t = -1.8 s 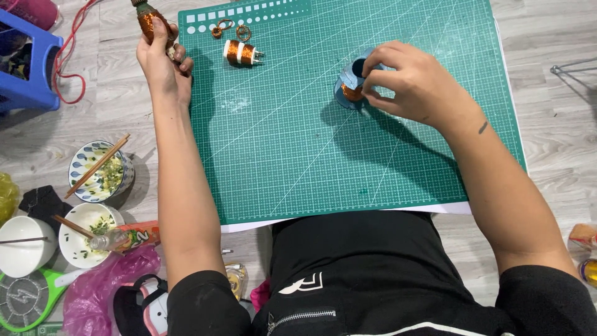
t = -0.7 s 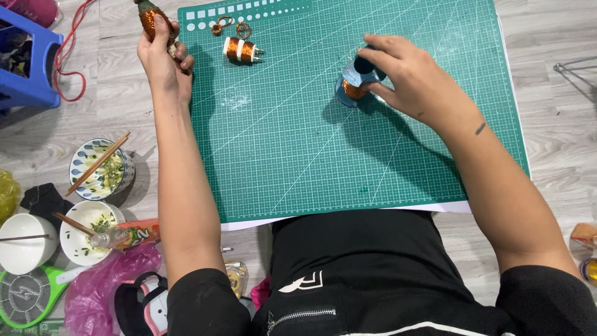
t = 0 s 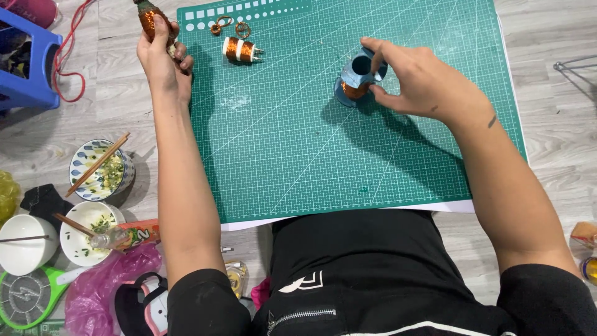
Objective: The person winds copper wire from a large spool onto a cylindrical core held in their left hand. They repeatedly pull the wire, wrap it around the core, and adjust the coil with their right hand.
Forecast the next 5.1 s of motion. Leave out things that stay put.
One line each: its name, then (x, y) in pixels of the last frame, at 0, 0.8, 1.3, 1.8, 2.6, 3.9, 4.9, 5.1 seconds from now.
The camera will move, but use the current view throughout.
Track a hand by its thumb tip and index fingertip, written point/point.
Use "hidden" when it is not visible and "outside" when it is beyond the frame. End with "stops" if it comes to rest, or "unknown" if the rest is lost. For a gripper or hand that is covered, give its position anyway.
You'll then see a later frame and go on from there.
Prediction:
dark cylindrical core wound with copper wire: (155, 23) (157, 24) (156, 24) (156, 25) (160, 16) (268, 37) (188, 14) (198, 24)
large blue spool of copper wire: (356, 81) (357, 81) (355, 85) (354, 86) (361, 84) (367, 84) (432, 45) (476, 41)
left hand: (154, 19)/(166, 23) (158, 20)/(167, 23) (158, 19)/(166, 22) (158, 20)/(166, 23) (164, 11)/(172, 17) (281, 43)/(275, 22) (195, 7)/(202, 7) (209, 20)/(212, 17)
right hand: (377, 87)/(365, 42) (373, 84)/(373, 75) (374, 93)/(378, 92) (371, 98)/(375, 95) (374, 88)/(352, 65) (366, 87)/(356, 70) (418, 58)/(415, 17) (402, 63)/outside

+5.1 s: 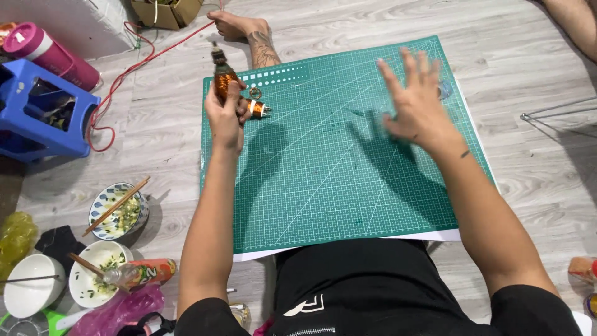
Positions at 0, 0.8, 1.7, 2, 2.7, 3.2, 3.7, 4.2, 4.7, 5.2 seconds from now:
dark cylindrical core wound with copper wire: (226, 84) (315, 119) (329, 129) (349, 153) (347, 152) (320, 114) (330, 143) (337, 150) (327, 131) (313, 112)
large blue spool of copper wire: (437, 96) (437, 96) (437, 96) (437, 96) (437, 96) (437, 96) (437, 96) (391, 121) (358, 140) (362, 128)
left hand: (234, 82)/(236, 79) (322, 132)/(316, 108) (327, 135)/(327, 114) (341, 158)/(345, 140) (334, 152)/(344, 138) (334, 125)/(324, 98) (317, 154)/(325, 131) (331, 163)/(345, 127) (336, 147)/(340, 116) (321, 120)/(323, 99)
right hand: (387, 113)/(381, 57) (344, 135)/(332, 131) (352, 135)/(345, 138) (360, 121)/(351, 128) (361, 118)/(351, 118) (348, 137)/(349, 135) (348, 134)/(349, 134) (353, 134)/(348, 136) (349, 137)/(352, 129) (360, 133)/(352, 114)

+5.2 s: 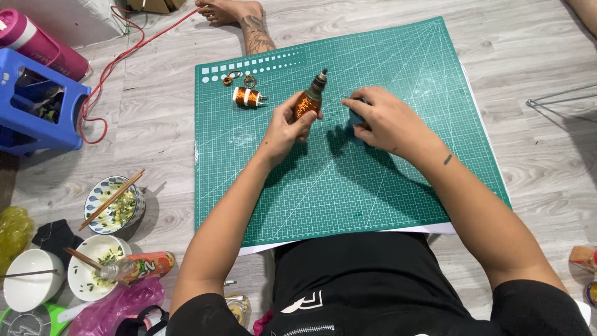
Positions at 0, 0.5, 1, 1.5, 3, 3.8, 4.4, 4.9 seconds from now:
dark cylindrical core wound with copper wire: (308, 105) (287, 94) (265, 83) (247, 76) (187, 69) (235, 75) (307, 103) (339, 134)
large blue spool of copper wire: (358, 120) (358, 112) (359, 98) (356, 107) (359, 113) (401, 80) stops
left hand: (316, 112)/(318, 90) (296, 97)/(299, 84) (273, 86)/(276, 83) (254, 76)/(258, 78) (188, 66)/(195, 67) (248, 77)/(247, 63) (316, 118)/(313, 92) (334, 147)/(337, 121)
right hand: (357, 125)/(349, 105) (353, 114)/(348, 84) (347, 115)/(362, 63) (350, 123)/(362, 53) (352, 132)/(345, 72) (432, 90)/(436, 18) (334, 120)/(324, 116) (351, 112)/(344, 115)

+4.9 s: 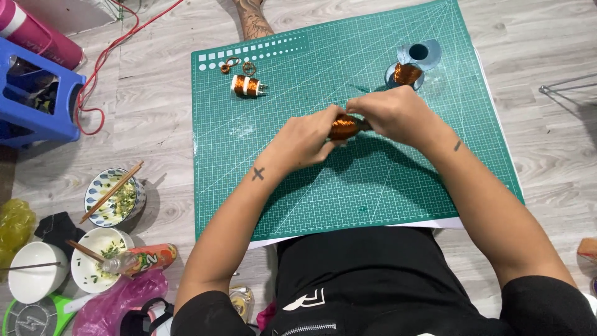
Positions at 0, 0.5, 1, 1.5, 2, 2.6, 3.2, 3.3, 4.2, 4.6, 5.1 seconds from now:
dark cylindrical core wound with copper wire: (343, 127) (317, 101) (339, 137) (320, 111) (273, 74) (220, 59) (154, 61) (154, 62) (135, 67) (127, 71) (113, 74)
large blue spool of copper wire: (411, 66) (411, 66) (411, 66) (366, 116) (373, 113) (377, 110) (369, 106) (369, 105) (367, 102) (389, 90) (396, 75)
left hand: (337, 140)/(341, 113) (323, 113)/(316, 82) (322, 141)/(333, 120) (337, 129)/(333, 90) (292, 80)/(280, 60) (236, 55)/(235, 60) (166, 55)/(170, 60) (166, 54)/(171, 60) (151, 58)/(150, 63) (141, 60)/(141, 66) (125, 63)/(125, 70)
right hand: (356, 103)/(348, 107) (346, 124)/(335, 125) (356, 102)/(348, 101) (347, 112)/(359, 107) (380, 120)/(351, 77) (370, 97)/(389, 108) (373, 97)/(377, 102) (372, 93)/(382, 90) (363, 110)/(353, 82) (403, 102)/(381, 66) (394, 86)/(387, 72)

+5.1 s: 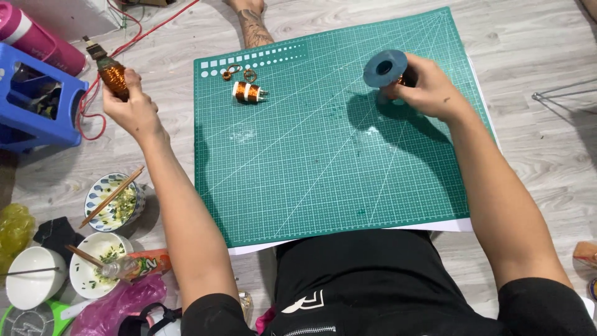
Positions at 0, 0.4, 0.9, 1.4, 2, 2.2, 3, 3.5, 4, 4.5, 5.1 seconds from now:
dark cylindrical core wound with copper wire: (115, 77) (122, 76) (116, 76) (102, 73) (164, 60) (169, 60) (161, 61) (147, 61) (166, 62) (282, 89) (316, 108)
large blue spool of copper wire: (392, 80) (396, 69) (401, 67) (399, 66) (378, 84) (385, 67) (394, 67) (400, 68) stops
left hand: (127, 66)/(127, 74) (134, 67)/(136, 75) (130, 66)/(131, 74) (117, 61)/(114, 64) (189, 56)/(179, 51) (193, 58)/(183, 51) (186, 58)/(175, 52) (169, 58)/(160, 50) (187, 65)/(175, 45) (304, 104)/(295, 71) (328, 125)/(323, 100)
right hand: (390, 91)/(384, 78) (408, 72)/(395, 54) (394, 79)/(396, 41) (375, 78)/(407, 70) (375, 94)/(386, 75) (379, 78)/(395, 65) (381, 56)/(411, 65) (425, 13)/outside (357, 102)/(364, 115) (405, 77)/(417, 13) (338, 125)/(328, 130)

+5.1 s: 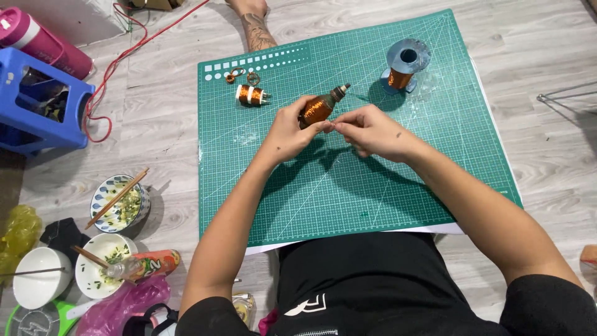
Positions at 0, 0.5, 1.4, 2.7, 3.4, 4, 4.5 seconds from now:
dark cylindrical core wound with copper wire: (316, 110) (329, 129) (322, 119) (332, 127) (339, 140) (334, 135) (322, 115)
left hand: (329, 127)/(323, 102) (324, 145)/(326, 121) (316, 128)/(318, 105) (328, 128)/(327, 115) (333, 143)/(337, 125) (321, 138)/(333, 119) (334, 125)/(329, 90)
right hand: (338, 127)/(328, 132) (352, 121)/(335, 119) (345, 137)/(340, 140) (347, 135)/(354, 135) (352, 107)/(347, 110) (355, 109)/(349, 112) (344, 121)/(354, 125)

